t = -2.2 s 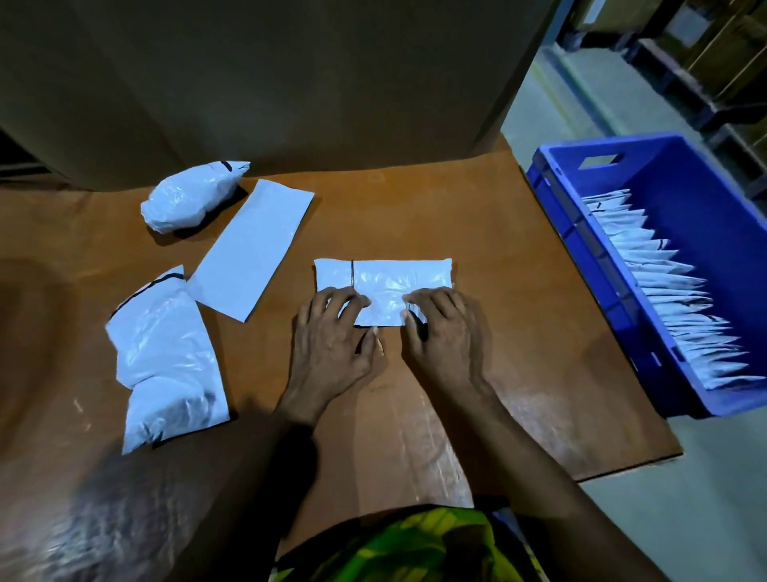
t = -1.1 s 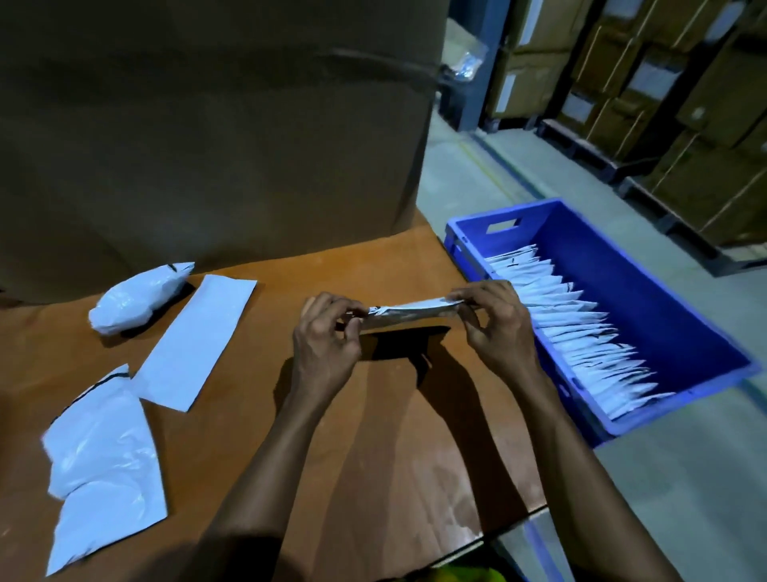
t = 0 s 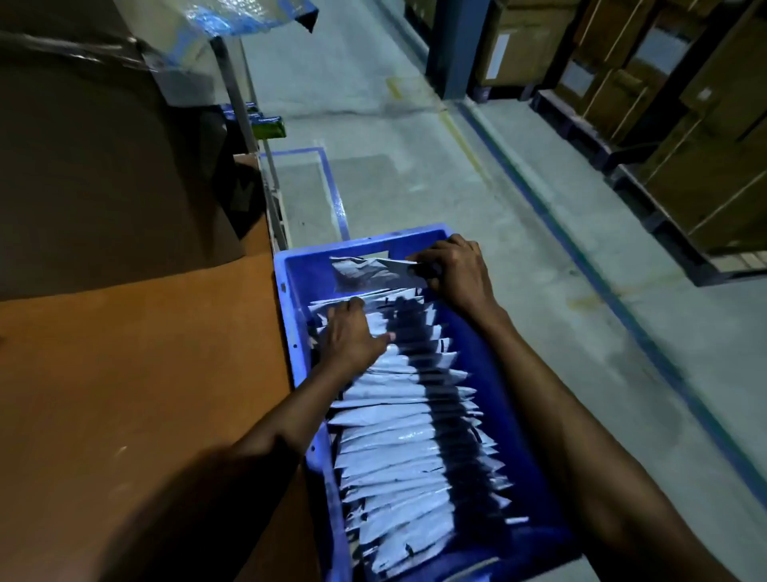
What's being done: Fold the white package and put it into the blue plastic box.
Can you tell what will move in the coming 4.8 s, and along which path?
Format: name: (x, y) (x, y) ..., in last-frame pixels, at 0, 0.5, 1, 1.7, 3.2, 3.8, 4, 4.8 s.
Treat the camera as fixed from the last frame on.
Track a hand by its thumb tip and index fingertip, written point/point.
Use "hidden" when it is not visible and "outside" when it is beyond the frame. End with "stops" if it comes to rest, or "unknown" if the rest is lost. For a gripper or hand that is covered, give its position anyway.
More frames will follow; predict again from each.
white plastic package: (378, 271) (367, 267) (365, 273) (380, 307) hidden hidden hidden hidden
flat white plastic package: outside outside outside outside outside outside outside (67, 409)
left hand: (392, 336)/(360, 307) (395, 347)/(375, 301) (400, 369)/(385, 315) (385, 323)/(365, 286) outside outside outside outside
right hand: (424, 276)/(416, 262) (402, 263)/(399, 250) (400, 268)/(397, 255) (397, 312)/(388, 303) outside outside outside outside

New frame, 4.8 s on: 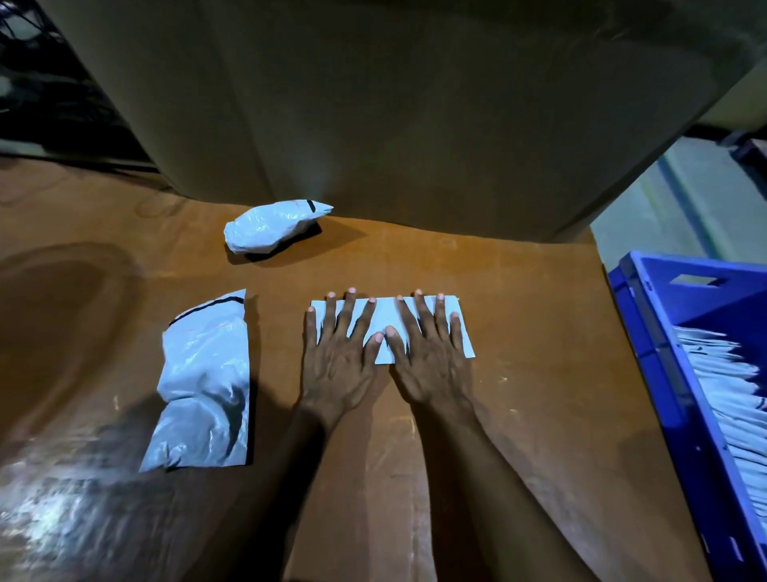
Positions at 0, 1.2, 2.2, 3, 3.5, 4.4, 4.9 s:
left hand: (375, 336)/(367, 300) (379, 335)/(372, 303) (350, 353)/(351, 337) (405, 331)/(400, 295) (341, 327)/(325, 292) (358, 348)/(373, 311) (402, 344)/(406, 327)
right hand: (396, 334)/(408, 298) (391, 330)/(405, 295) (399, 314)/(400, 288) (419, 325)/(425, 295) (412, 323)/(422, 292) (438, 348)/(432, 340) (430, 347)/(425, 344)

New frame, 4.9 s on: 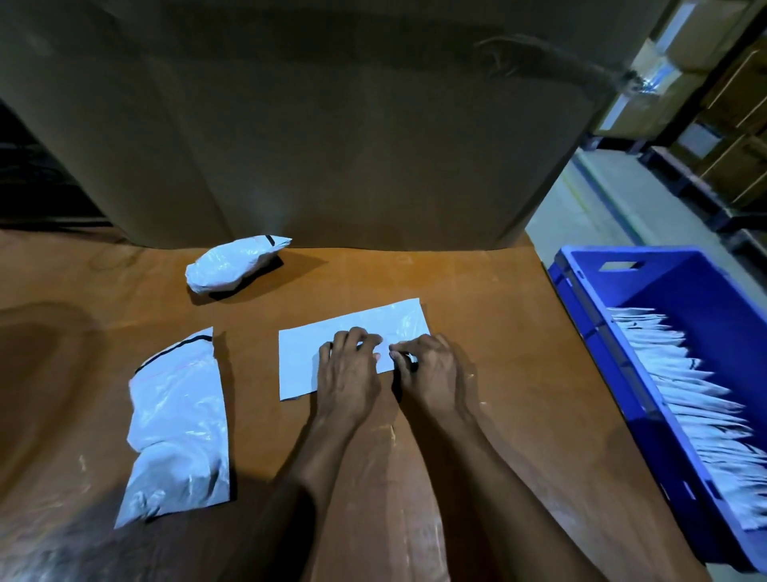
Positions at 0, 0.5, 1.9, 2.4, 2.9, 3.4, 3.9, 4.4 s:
left hand: (373, 358)/(375, 341) (383, 365)/(381, 351) (349, 365)/(349, 350) (333, 380)/(330, 364) (316, 383)/(317, 372) (291, 379)/(296, 340) (282, 382)/(277, 363) (282, 410)/(290, 387)
right hand: (399, 357)/(394, 354) (406, 362)/(395, 343) (378, 350)/(370, 337) (377, 371)/(369, 356) (345, 368)/(340, 360) (331, 346)/(331, 334) (301, 351)/(298, 336) (323, 389)/(312, 384)

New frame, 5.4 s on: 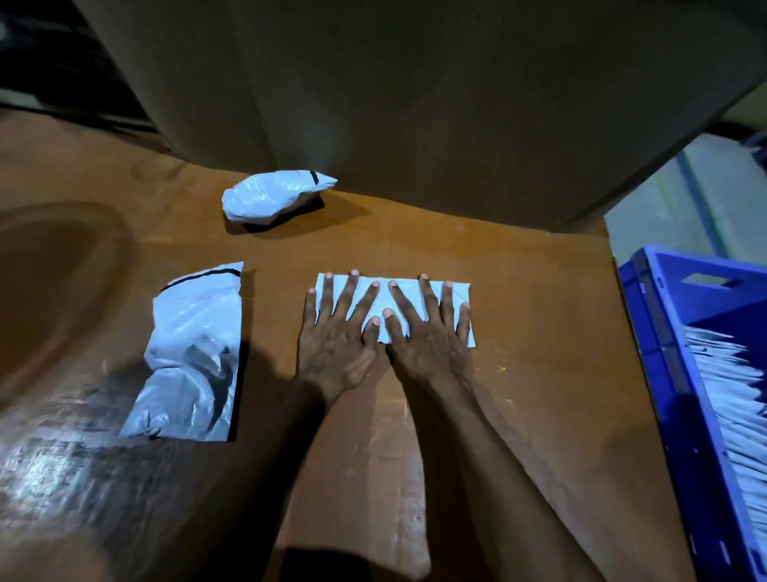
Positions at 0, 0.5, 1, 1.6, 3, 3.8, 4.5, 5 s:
flat white plastic package: (392, 308) (389, 312) (391, 313) (389, 313) (399, 352) stops
left hand: (370, 323)/(370, 288) (420, 323)/(419, 281) (360, 309)/(352, 273) (374, 339)/(365, 294) (357, 326)/(352, 298) (381, 348)/(376, 309) (387, 350)/(387, 323) (406, 374)/(412, 358)
right hand: (389, 323)/(400, 282) (429, 316)/(432, 282) (422, 313)/(434, 283) (402, 314)/(399, 292) (446, 303)/(447, 292) (464, 330)/(468, 305) (447, 378)/(448, 360) (442, 378)/(437, 366)

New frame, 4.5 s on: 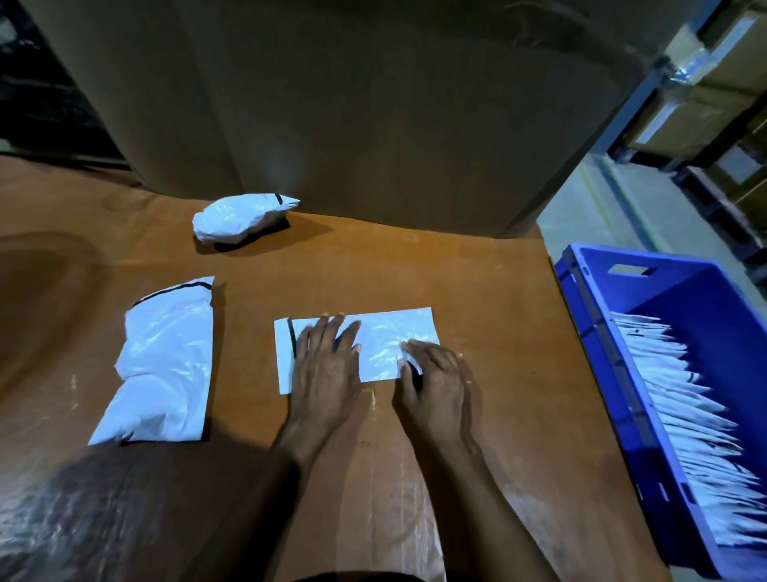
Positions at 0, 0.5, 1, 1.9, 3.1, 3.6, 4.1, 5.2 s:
left hand: (352, 345)/(351, 323) (371, 365)/(377, 352) (366, 372)/(376, 356) (359, 376)/(371, 357) (309, 381)/(322, 373) (298, 386)/(310, 375) (342, 349)/(330, 313) (352, 387)/(344, 371)
right hand: (409, 366)/(408, 350) (404, 364)/(398, 355) (403, 354)/(398, 348) (399, 338)/(393, 337) (363, 350)/(355, 342) (303, 345)/(279, 328) (358, 342)/(351, 315) (399, 371)/(394, 367)

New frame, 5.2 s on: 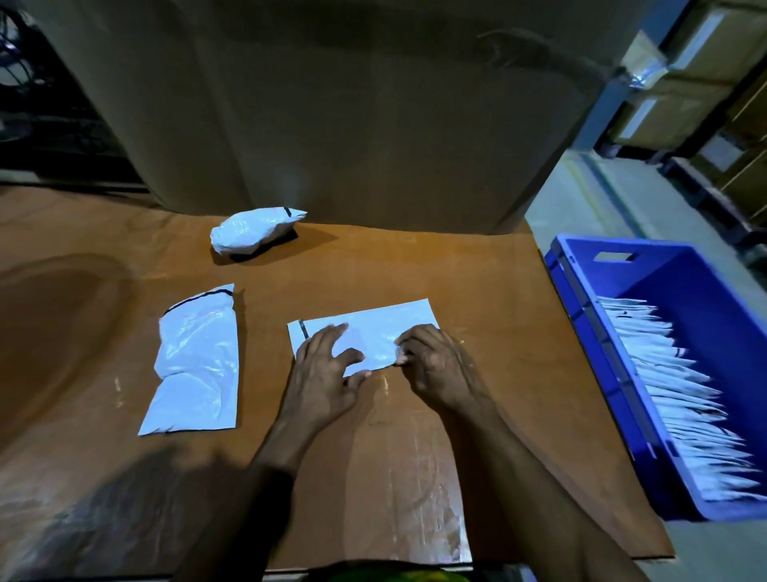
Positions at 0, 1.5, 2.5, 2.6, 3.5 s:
flat white plastic package: (369, 338) (642, 269) (607, 299) (605, 297) (627, 286)
left hand: (365, 376)/(357, 363) (603, 262)/(607, 256) (593, 300)/(587, 295) (596, 301)/(587, 294) (613, 283)/(609, 280)
right hand: (407, 359)/(403, 356) (684, 274)/(678, 268) (627, 300)/(616, 295) (622, 301)/(615, 289) (635, 304)/(635, 286)

